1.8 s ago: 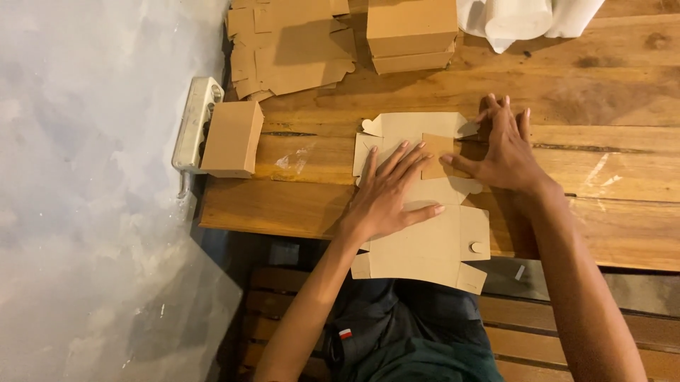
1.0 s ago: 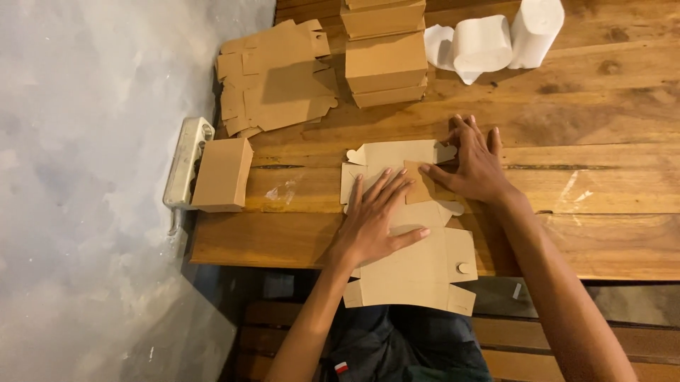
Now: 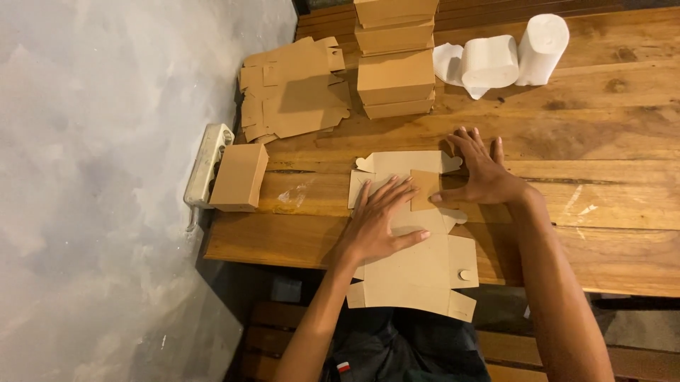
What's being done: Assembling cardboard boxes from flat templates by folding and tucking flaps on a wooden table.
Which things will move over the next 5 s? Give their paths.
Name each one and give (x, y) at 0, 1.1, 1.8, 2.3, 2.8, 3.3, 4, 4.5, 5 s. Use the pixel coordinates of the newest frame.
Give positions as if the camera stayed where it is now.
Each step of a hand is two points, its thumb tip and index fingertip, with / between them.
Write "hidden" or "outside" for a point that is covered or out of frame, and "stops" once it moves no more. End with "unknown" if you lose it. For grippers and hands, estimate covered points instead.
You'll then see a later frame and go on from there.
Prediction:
left hand: (427, 237)/(418, 192) (362, 184)/(360, 170) (381, 188)/(382, 149) (379, 184)/(381, 148) (378, 189)/(382, 152) (380, 204)/(381, 146) (380, 184)/(375, 143) (378, 202)/(376, 149) (376, 176)/(367, 140)
right hand: (432, 205)/(446, 137) (424, 194)/(427, 145) (419, 189)/(395, 179) stops

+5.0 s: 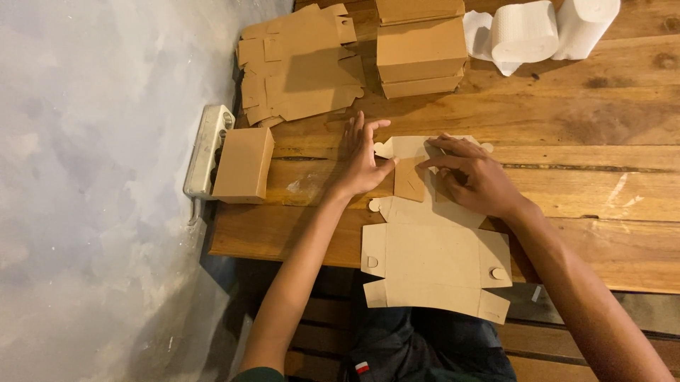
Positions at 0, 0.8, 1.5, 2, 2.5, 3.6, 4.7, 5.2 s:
flat cardboard box template: (433, 222) (433, 222) (433, 223) (433, 228) (384, 248) (425, 222) (423, 228) (424, 229)
left hand: (397, 165)/(387, 125) (401, 182)/(394, 130) (401, 190)/(397, 131) (393, 160)/(384, 122) (321, 120)/(392, 123) (431, 206)/(436, 157) (434, 213)/(437, 174) (435, 212)/(438, 173)
right hand: (446, 176)/(425, 168) (445, 175)/(424, 167) (441, 177)/(426, 153) (398, 175)/(408, 157) (410, 166)/(417, 164) (510, 158)/(498, 149) (451, 173)/(452, 142) (448, 210)/(450, 141)

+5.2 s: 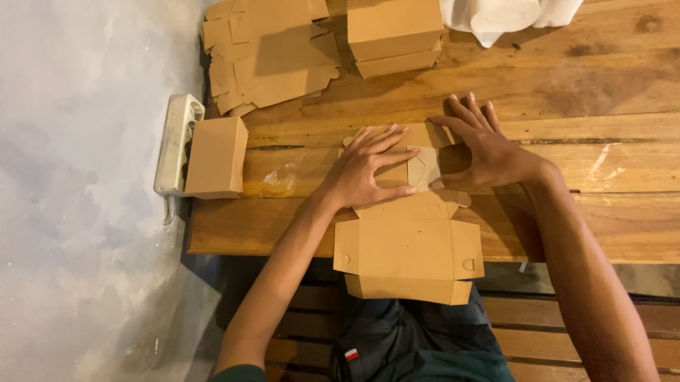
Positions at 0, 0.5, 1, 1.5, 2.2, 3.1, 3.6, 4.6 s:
left hand: (415, 196)/(418, 155) (417, 196)/(419, 154) (417, 196)/(419, 154) (417, 196)/(419, 155) (417, 197)/(420, 154) (418, 179)/(412, 158) (415, 166)/(414, 150) (418, 180)/(414, 147)
right hand: (430, 193)/(429, 120) (430, 159)/(435, 113) (427, 188)/(436, 111) (426, 180)/(439, 109) (431, 169)/(439, 107) (434, 172)/(437, 110) (433, 156)/(436, 108) (431, 149)/(437, 109)

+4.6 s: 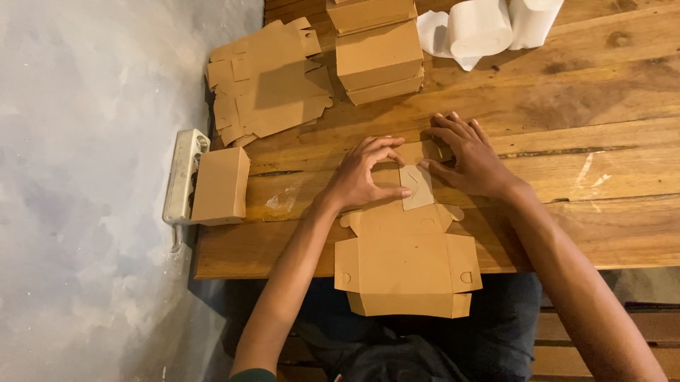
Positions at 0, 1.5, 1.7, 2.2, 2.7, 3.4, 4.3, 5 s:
left hand: (409, 198)/(404, 167) (345, 198)/(333, 171) (344, 194)/(331, 176) (337, 189)/(346, 169) (359, 187)/(351, 156) (366, 203)/(358, 150) (361, 182)/(354, 147) (369, 218)/(360, 151)
right hand: (421, 167)/(424, 130) (420, 163)/(421, 135) (424, 161)/(414, 139) (399, 176)/(367, 158) (393, 188)/(373, 190) (375, 221)/(366, 179) stops

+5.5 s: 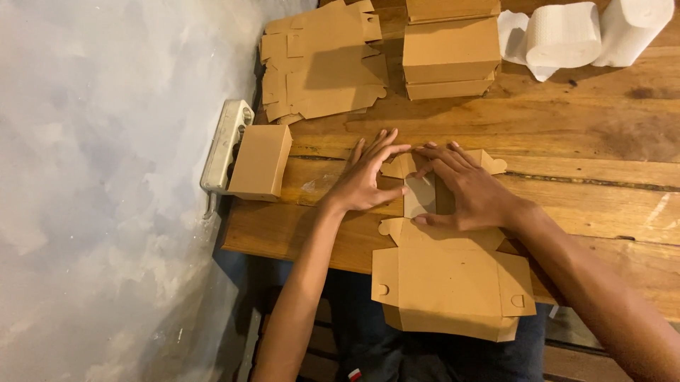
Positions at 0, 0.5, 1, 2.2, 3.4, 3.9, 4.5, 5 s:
left hand: (411, 196)/(411, 148) (410, 207)/(411, 146) (412, 208)/(411, 147) (412, 218)/(411, 149) (412, 212)/(410, 145) (413, 209)/(410, 146) (409, 184)/(412, 147) (411, 191)/(406, 151)
right hand: (415, 226)/(417, 178) (416, 224)/(419, 177) (417, 225)/(418, 177) (418, 225)/(420, 177) (421, 224)/(422, 176) (441, 213)/(437, 163) (486, 200)/(485, 141) (500, 193)/(495, 148)

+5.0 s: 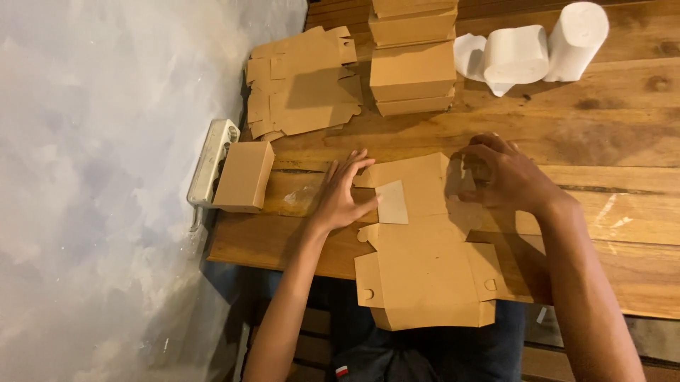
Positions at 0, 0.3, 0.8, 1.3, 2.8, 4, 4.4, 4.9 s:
flat cardboard box template: (421, 240) (422, 241) (355, 220) (373, 181) (380, 212) stops
left hand: (381, 199)/(375, 163) (404, 246)/(371, 176) (327, 175)/(323, 190) (423, 220)/(431, 212) (428, 252)/(434, 182) (430, 256)/(429, 181) stops
right hand: (462, 199)/(457, 158) (458, 206)/(461, 156) (420, 208)/(412, 197) (494, 179)/(464, 177) (440, 209)/(433, 158) (432, 232)/(468, 175) (438, 189)/(472, 139) (436, 188)/(477, 139)

